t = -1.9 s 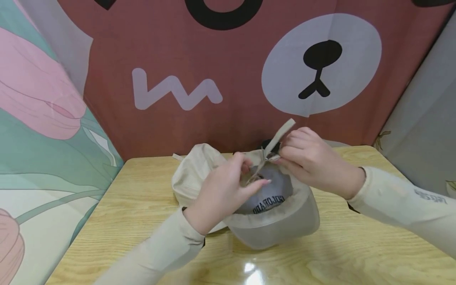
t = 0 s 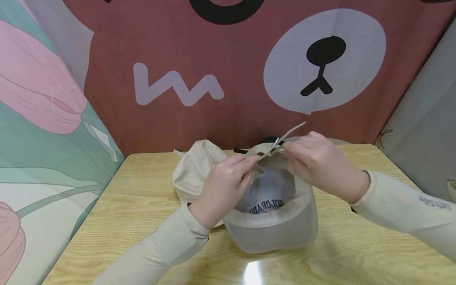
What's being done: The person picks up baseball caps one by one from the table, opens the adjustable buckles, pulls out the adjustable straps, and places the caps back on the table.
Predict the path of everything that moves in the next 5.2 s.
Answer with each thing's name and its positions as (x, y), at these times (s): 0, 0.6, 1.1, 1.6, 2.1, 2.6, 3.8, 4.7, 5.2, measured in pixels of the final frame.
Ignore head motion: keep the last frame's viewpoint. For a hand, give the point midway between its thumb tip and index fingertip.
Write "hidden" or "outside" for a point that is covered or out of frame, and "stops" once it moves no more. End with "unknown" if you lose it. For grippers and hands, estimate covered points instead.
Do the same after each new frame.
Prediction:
khaki COLORADO baseball cap: (269, 198) (273, 199) (274, 196) (277, 194) (279, 197) (280, 195) (285, 191) (289, 178) (284, 180)
left hand: (259, 163) (259, 163) (259, 164) (259, 166) (259, 167) (257, 168) (256, 171) (255, 179) (240, 179)
right hand: (287, 152) (289, 151) (290, 149) (293, 147) (297, 146) (298, 146) (309, 141) (307, 138) (313, 136)

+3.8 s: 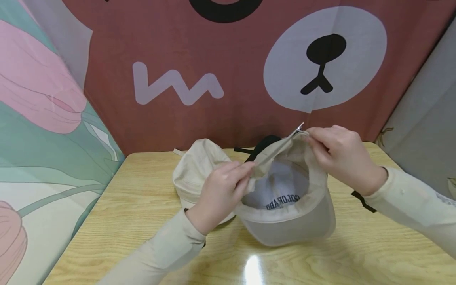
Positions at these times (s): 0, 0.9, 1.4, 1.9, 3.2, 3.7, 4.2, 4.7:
khaki COLORADO baseball cap: (285, 190) (289, 177) (283, 179) (280, 184) (259, 166) (261, 162) (264, 160) (267, 161)
left hand: (256, 170) (254, 178) (240, 178) unknown
right hand: (309, 140) (307, 137) (313, 135) (310, 141) (311, 163) (307, 188) (301, 197) (300, 202)

